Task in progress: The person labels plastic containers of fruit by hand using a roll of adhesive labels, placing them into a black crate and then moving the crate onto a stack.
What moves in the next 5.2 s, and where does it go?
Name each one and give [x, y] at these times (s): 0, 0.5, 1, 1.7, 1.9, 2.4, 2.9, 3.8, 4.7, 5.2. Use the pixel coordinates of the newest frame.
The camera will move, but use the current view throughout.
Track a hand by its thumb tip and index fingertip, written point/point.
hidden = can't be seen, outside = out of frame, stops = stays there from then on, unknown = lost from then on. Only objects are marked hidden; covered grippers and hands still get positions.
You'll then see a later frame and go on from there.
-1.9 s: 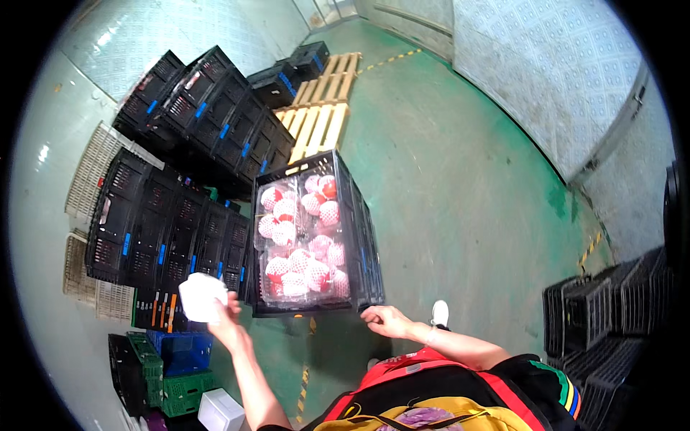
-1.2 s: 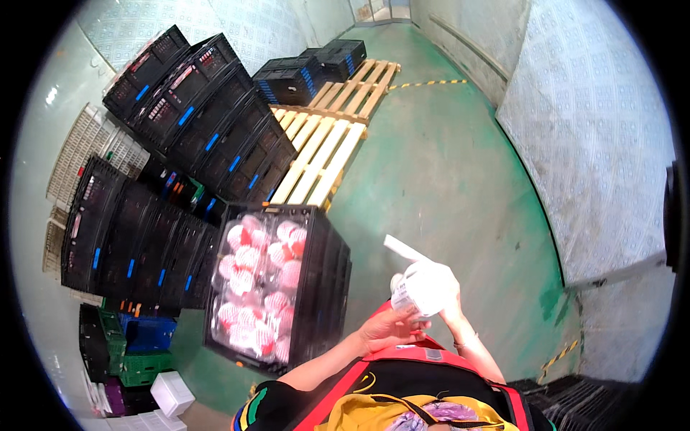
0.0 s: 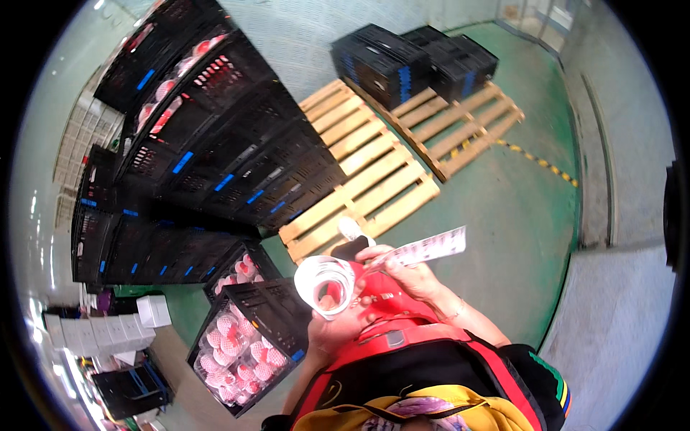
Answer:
roll of white adhesive labels: [326, 284] [169, 172] [103, 249] [44, 173] [51, 165] [70, 171] [77, 135] [75, 138] [74, 138] [75, 124]
left hand: [317, 307]/[333, 295] [159, 190]/[172, 166] [114, 262]/[118, 256] [64, 231]/[66, 230] [72, 232]/[75, 231] [87, 222]/[75, 218] [160, 100]/[167, 99] [168, 106]/[169, 106] [155, 105]/[170, 106] [152, 91]/[166, 96]
right hand: [390, 262]/[368, 265] [362, 23]/[360, 27] outside outside outside [167, 72]/[167, 78] [172, 101]/[172, 110] [169, 92]/[165, 91] [160, 88]/[156, 87] [152, 75]/[156, 75]

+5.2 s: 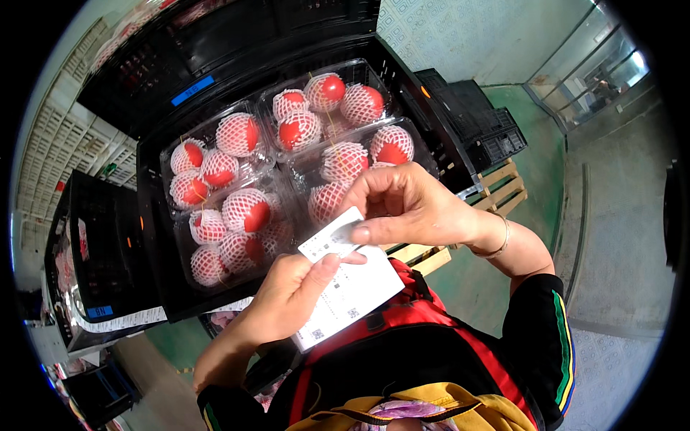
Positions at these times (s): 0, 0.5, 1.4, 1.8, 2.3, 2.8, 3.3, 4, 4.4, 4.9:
roll of white adhesive labels: [71, 304] [77, 278] hidden hidden hidden [89, 268] [108, 270] [111, 274] [103, 285] [89, 294]
small white printed label: [332, 237] [380, 65] hidden hidden [320, 103] stops
small white printed label: hidden hidden hidden hidden hidden hidden hidden [347, 170] [391, 149] [349, 181]
left hand: [331, 258]/[354, 266] [333, 119]/[326, 123] [303, 126]/[315, 116] [276, 103]/[223, 69] [307, 199]/[286, 163] [338, 215]/[330, 199] [334, 196]/[328, 169] [310, 202]/[316, 200] [370, 215]/[377, 215] [367, 218]/[372, 211]
right hand: [360, 243]/[343, 219] [392, 61]/[392, 68] [312, 108]/[313, 104] [313, 123]/[311, 129] [311, 217]/[300, 209] [368, 219]/[361, 195] [360, 203]/[348, 173] [382, 158]/[383, 153] [402, 142]/[404, 141] [367, 178]/[363, 159]

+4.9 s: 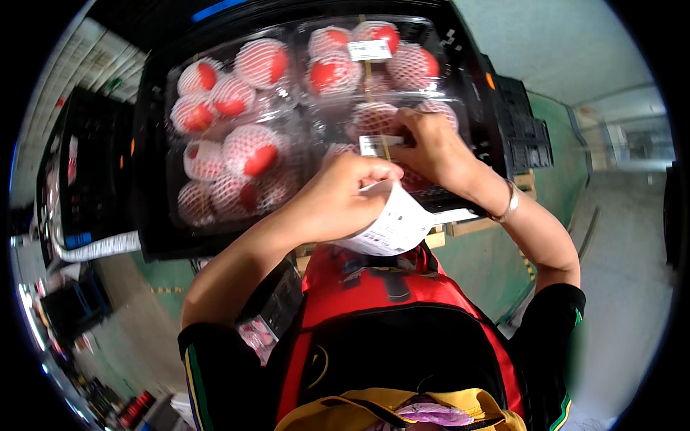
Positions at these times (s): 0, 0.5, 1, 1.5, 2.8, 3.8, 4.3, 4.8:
roll of white adhesive labels: [58, 237] [55, 260] [53, 247] [50, 245] [46, 226] [50, 227] [62, 237] [65, 230]
clear plastic box of netted fruit: [370, 59] [370, 59] [370, 59] [370, 59] [370, 59] [365, 58] [369, 50] [400, 53]
small white printed label: [369, 50] [369, 50] [369, 50] [369, 50] [369, 50] [362, 54] [361, 43] [384, 53]
small white printed label: hidden [268, 198] [240, 132] [217, 178] stops
left hand: [388, 196]/[396, 190] [270, 205]/[251, 192] [206, 205]/[207, 193] [199, 216]/[197, 210] [193, 104]/[197, 102] [294, 107]/[283, 89] [313, 93]/[309, 89] [359, 63]/[344, 77]
right hand: [398, 149]/[401, 126] [275, 212]/[272, 196] [247, 124]/[254, 128] [227, 172]/[222, 150] [222, 78]/[232, 79] [405, 35]/[431, 34] [429, 23]/[419, 22] [464, 47]/[459, 21]

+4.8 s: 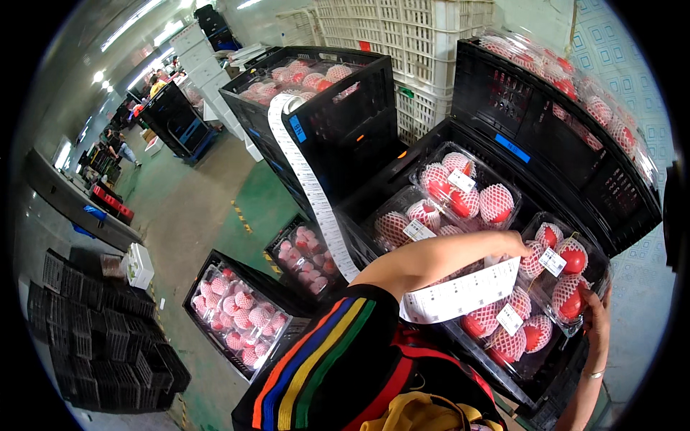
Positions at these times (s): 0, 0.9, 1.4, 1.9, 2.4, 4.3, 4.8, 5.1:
roll of white adhesive labels: [284, 107] [293, 102] [347, 106] [360, 119] [367, 106] [297, 105] [318, 110] [329, 103]
clear plastic box of netted fruit: [558, 269] [474, 173] [471, 179] stops
clear plastic box of netted fruit: [507, 325] [507, 325] [507, 325] [507, 325] [507, 325] [519, 321] [527, 326] [558, 314]
small white printed label: [552, 262] [471, 159] stops
small white printed label: [509, 319] [509, 319] [509, 319] [509, 319] [509, 319] [507, 318] [512, 315] [555, 307]
small white printed label: hidden hidden hidden [545, 272] [593, 265] [535, 266] stops
left hand: [535, 255]/[519, 255] [425, 148]/[417, 134] [510, 198]/[517, 205] [533, 286]/[530, 276] [537, 277]/[535, 280] [476, 311]/[477, 306] [476, 307]/[477, 306] [500, 294]/[506, 288]
right hand: [592, 292]/[602, 273] [522, 196]/[530, 195] [504, 252]/[502, 247] [539, 284]/[540, 281] [594, 268]/[593, 267] [564, 326]/[565, 305] [577, 330]/[579, 307] [617, 325]/[617, 300]

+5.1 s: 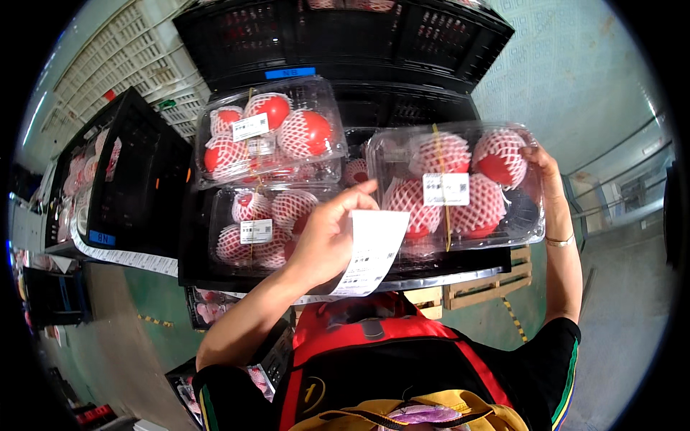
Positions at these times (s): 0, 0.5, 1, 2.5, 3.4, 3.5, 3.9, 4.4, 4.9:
roll of white adhesive labels: [80, 224] [71, 258] [82, 269] [110, 209] [102, 210] [92, 216] [88, 217] [88, 215] [80, 215]
clear plastic box of netted fruit: [455, 189] [300, 85] [276, 79] [244, 104] [244, 104] [244, 104] [244, 104] [244, 104] [249, 100]
clear plastic box of netted fruit: [267, 226] [267, 226] [267, 226] [267, 226] [267, 226] [279, 230] [304, 224] [417, 219] [414, 225]
small white printed label: [446, 189] [283, 60] [255, 57] [215, 90] stops
small white printed label: [257, 231] [257, 231] [257, 231] [257, 231] [257, 231] [257, 230] [280, 225] [419, 223] [417, 224]
small white printed label: hidden hidden hidden [441, 215] [402, 236] [402, 236] [402, 236] hidden hidden
left hand: [377, 227]/[378, 216] [344, 273]/[331, 253] [336, 257]/[349, 242] [411, 246]/[413, 248] [237, 282]/[237, 275] [211, 258]/[213, 255] [229, 246]/[232, 244] [360, 261]/[362, 256] [159, 144]/[165, 141]
right hand: [530, 151]/[509, 128] [380, 41]/[361, 47] [334, 30]/[323, 41] [445, 212]/[445, 207] [334, 211]/[345, 206] [317, 215]/[333, 206] [347, 212]/[350, 209] [469, 197]/[467, 170] [297, 72]/[322, 71]

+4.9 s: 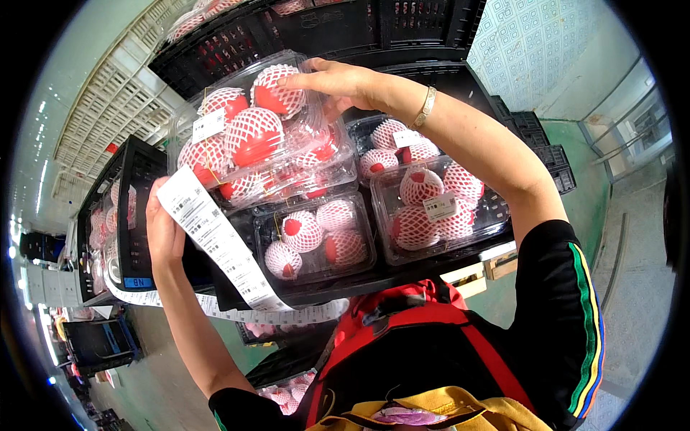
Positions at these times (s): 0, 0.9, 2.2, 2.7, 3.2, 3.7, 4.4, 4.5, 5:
roll of white adhesive labels: [112, 272] [127, 263] [109, 278] [109, 282] [113, 282] [111, 281] [124, 251] [131, 254] [134, 214]
clear plastic box of netted fruit: [291, 164] [291, 164] [329, 135] [432, 107] [425, 108] [431, 109] stops
clear plastic box of netted fruit: [246, 124] [430, 100] [425, 112] hidden hidden hidden hidden hidden hidden
small white printed label: hidden [265, 145] [297, 137] [429, 101] [431, 104] [424, 104] hidden hidden hidden
small white printed label: [208, 125] [412, 96] hidden hidden hidden hidden hidden hidden hidden
left hand: [171, 187]/[177, 183] [385, 142]/[386, 141] [255, 179]/[259, 182] [387, 142]/[383, 135] [368, 140]/[368, 134] [282, 218]/[284, 214] [282, 148]/[292, 146] [300, 151]/[308, 149] [301, 157]/[310, 149]
right hand: [283, 87]/[310, 75] [470, 81]/[476, 70] [377, 119]/[384, 87] [497, 96]/[491, 89] [442, 78]/[438, 57] [363, 196]/[332, 180] [321, 163]/[295, 150] [309, 150]/[300, 146] [302, 111]/[305, 101]

